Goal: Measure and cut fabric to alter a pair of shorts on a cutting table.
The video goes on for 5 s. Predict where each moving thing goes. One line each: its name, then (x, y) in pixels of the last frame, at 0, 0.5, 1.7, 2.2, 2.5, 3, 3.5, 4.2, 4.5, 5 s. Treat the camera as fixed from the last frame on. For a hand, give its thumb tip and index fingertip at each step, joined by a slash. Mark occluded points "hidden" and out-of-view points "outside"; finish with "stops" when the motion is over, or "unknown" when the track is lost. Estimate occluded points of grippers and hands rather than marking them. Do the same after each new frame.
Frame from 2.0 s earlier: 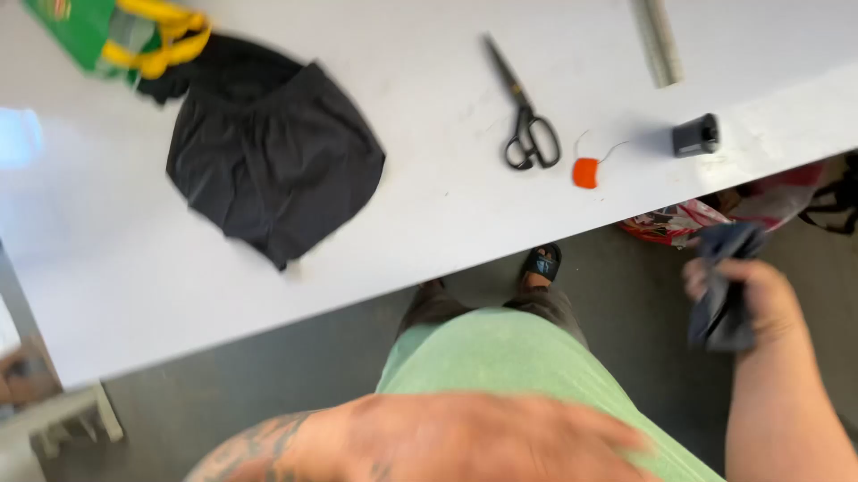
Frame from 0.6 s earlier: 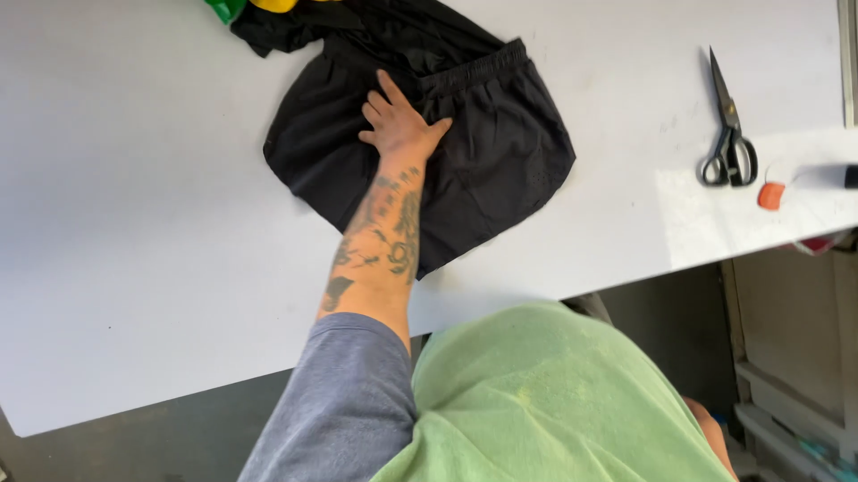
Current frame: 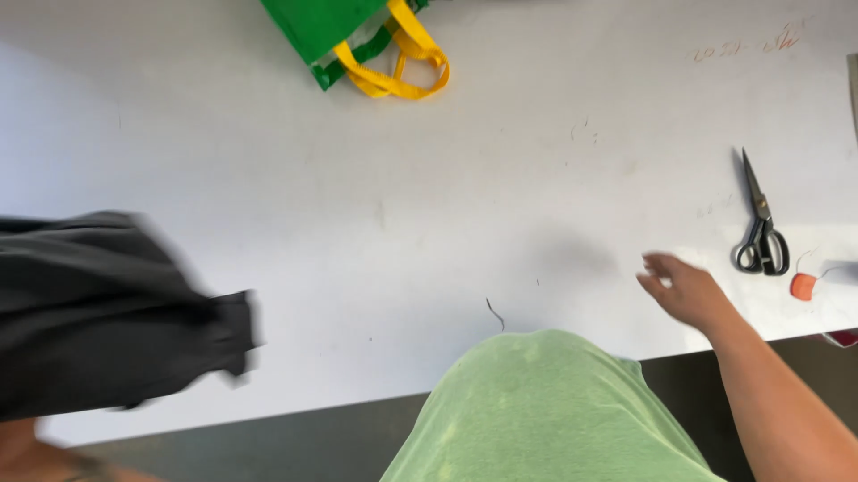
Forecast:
black shorts: (114, 311) (143, 122) (216, 123) stops
maroon shorts with black liner: hidden outside hidden (611, 200) (502, 187) (495, 250) (518, 233) (533, 284) (531, 232) (525, 196)
left hand: (62, 350)/(39, 339) (201, 241)/(159, 206) unknown
right hand: (641, 277)/(648, 256) (499, 22)/(493, 15) unknown

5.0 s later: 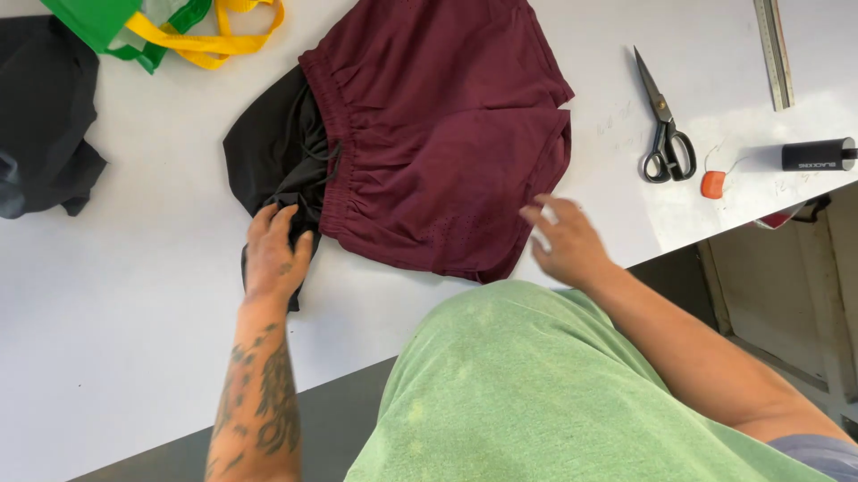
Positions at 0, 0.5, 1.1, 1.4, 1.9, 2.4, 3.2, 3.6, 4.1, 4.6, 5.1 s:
maroon shorts with black liner: (416, 147) (433, 156) (441, 163) (422, 176) (431, 177) (439, 178) (471, 189) (464, 196) (479, 177) (484, 168) (476, 167)
left hand: (310, 236)/(293, 207) (337, 219)/(328, 196) (347, 155)/(338, 149) (387, 267)/(375, 264) (393, 264)/(394, 263) (380, 275)/(379, 270) (529, 135)/(561, 134) (495, 119)/(488, 101) (540, 87)/(531, 73) (552, 66)/(533, 71) (535, 65)/(525, 58)
right hand: (532, 236)/(526, 204) (594, 209)/(594, 203) (557, 264)/(561, 271) (559, 230)/(574, 220) (581, 231)/(595, 226) (582, 261)/(583, 257) (593, 261)/(588, 269) (586, 267)/(584, 273) (597, 230)/(596, 227) (594, 230)/(609, 209) (572, 255)/(585, 226)

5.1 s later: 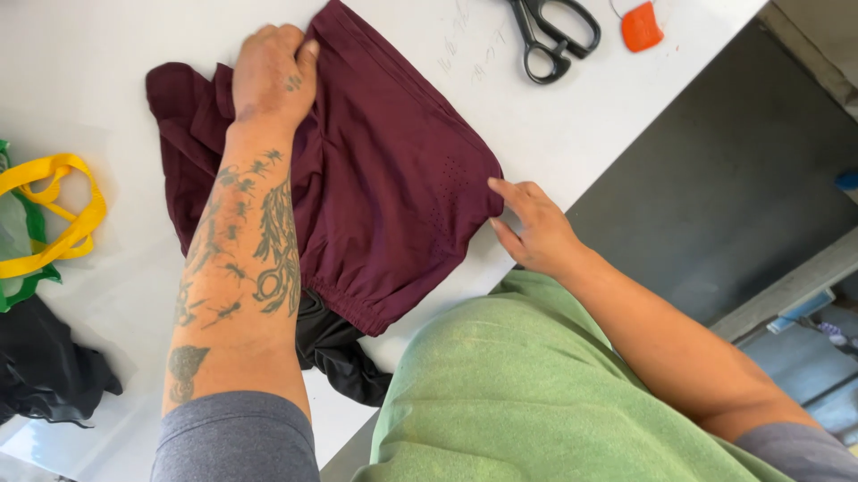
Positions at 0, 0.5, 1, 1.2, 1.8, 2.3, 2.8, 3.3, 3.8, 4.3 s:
maroon shorts with black liner: (342, 187) (343, 179) (344, 167) (333, 177) (330, 181) (310, 169) (317, 168) (318, 172) (315, 165) (313, 162)
left hand: (311, 38)/(295, 39) (344, 26)/(319, 22) outside (260, 94)/(260, 38) (239, 121)/(235, 97) (262, 99)/(244, 47) (266, 100)/(244, 91) (252, 93)/(236, 113) (255, 90)/(237, 91) (219, 195)/(199, 194)
right hand: (497, 219)/(493, 178) (497, 208)/(499, 184) (496, 202)/(500, 180) (489, 170)/(501, 141) (356, 23)/(366, 5) outside (351, 17)/(353, 22) (368, 8)/outside (357, 160)/(340, 84) (390, 43)/(393, 42)

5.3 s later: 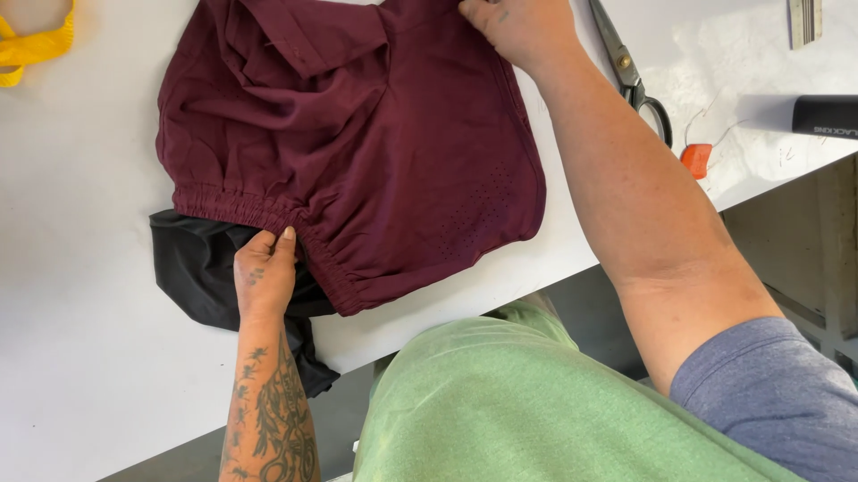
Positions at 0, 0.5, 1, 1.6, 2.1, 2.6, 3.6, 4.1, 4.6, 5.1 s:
maroon shorts with black liner: (355, 154) (359, 148) (363, 153) (368, 151) (373, 149) (363, 140) (392, 142) (398, 134) (390, 134) (391, 125)
left hand: (291, 230)/(271, 265) (285, 230)/(282, 257) (295, 235)/(284, 268) (293, 230)/(288, 263) (483, 251)/(514, 231) (485, 250)/(504, 240) outside (424, 18)/outside (384, 37)/(351, 47) (426, 21)/(392, 1)
right hand: (468, 5)/(489, 15) outside (499, 88)/(501, 22) (522, 90)/(521, 65) (521, 85)/(516, 73) (494, 151)/(499, 117) (455, 241)/(481, 148) (450, 219)/(485, 121) (456, 209)/(488, 114) (442, 218)/(481, 121)

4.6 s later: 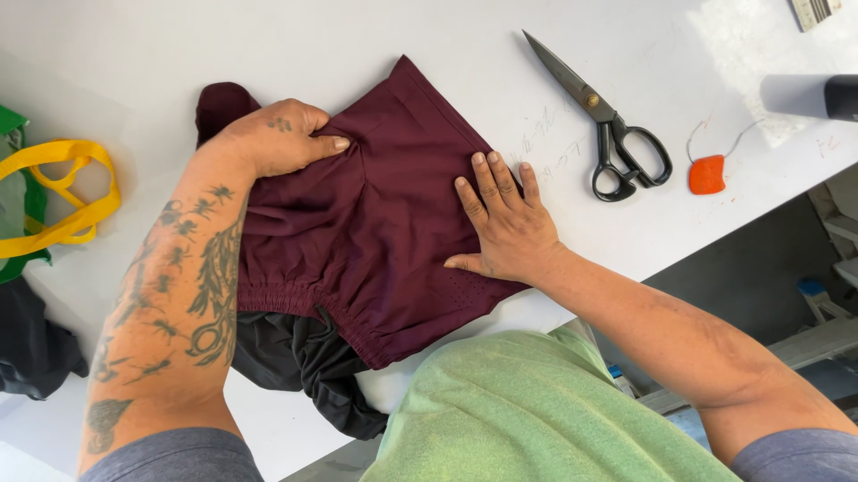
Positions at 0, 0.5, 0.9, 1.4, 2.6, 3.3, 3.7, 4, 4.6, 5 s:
metal ruler: (815, 13) (815, 13) (815, 13) (815, 13) (815, 13) (815, 13) (815, 13) (815, 13) (815, 13) outside
left hand: (340, 144)/(314, 162) (374, 120)/(342, 107) (418, 71)/(388, 81) (460, 142)/(472, 133) (464, 129)/(483, 136) (493, 131)/(447, 66) (495, 132)/(450, 63) (497, 129)/(452, 61) (499, 140)/(456, 74) (406, 391)/(385, 356)
right hand: (447, 272)/(459, 178) (433, 285)/(448, 194) (452, 304)/(453, 229) (540, 293)/(528, 282) (442, 311)/(444, 243) (445, 312)/(446, 244) (448, 311)/(448, 244) (449, 313)/(446, 243) (519, 276)/(530, 245) outside

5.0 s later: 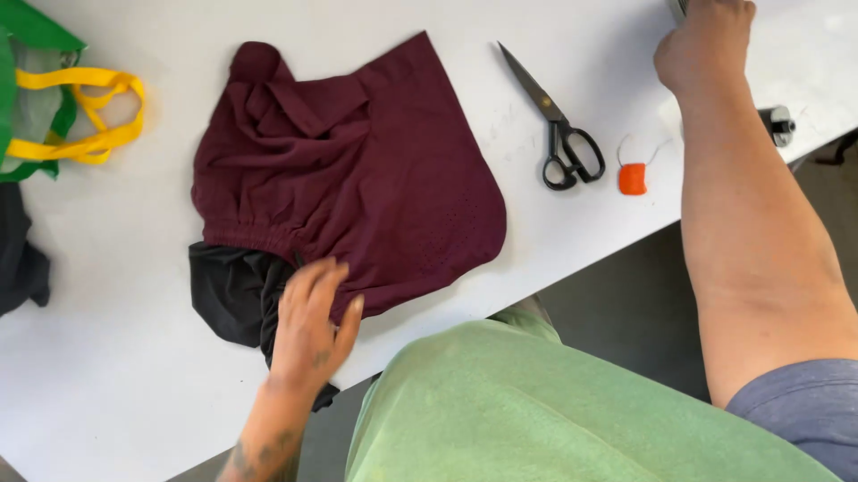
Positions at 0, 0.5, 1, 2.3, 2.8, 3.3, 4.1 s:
metal ruler: (677, 9) (539, 128) (329, 318) (351, 332) (348, 329) (351, 328) (356, 322)
left hand: (357, 301)/(345, 269) (296, 380)/(301, 354) (271, 357)/(274, 329) (295, 331)/(302, 313) (291, 334)/(297, 313) (294, 335)/(300, 314) (298, 327)/(304, 310)
right hand: (686, 37)/outside (514, 136)/(522, 136) (387, 371)/(394, 338) (537, 388)/(548, 381) (535, 377)/(544, 369) (531, 375)/(540, 366) (578, 302)/(587, 295)

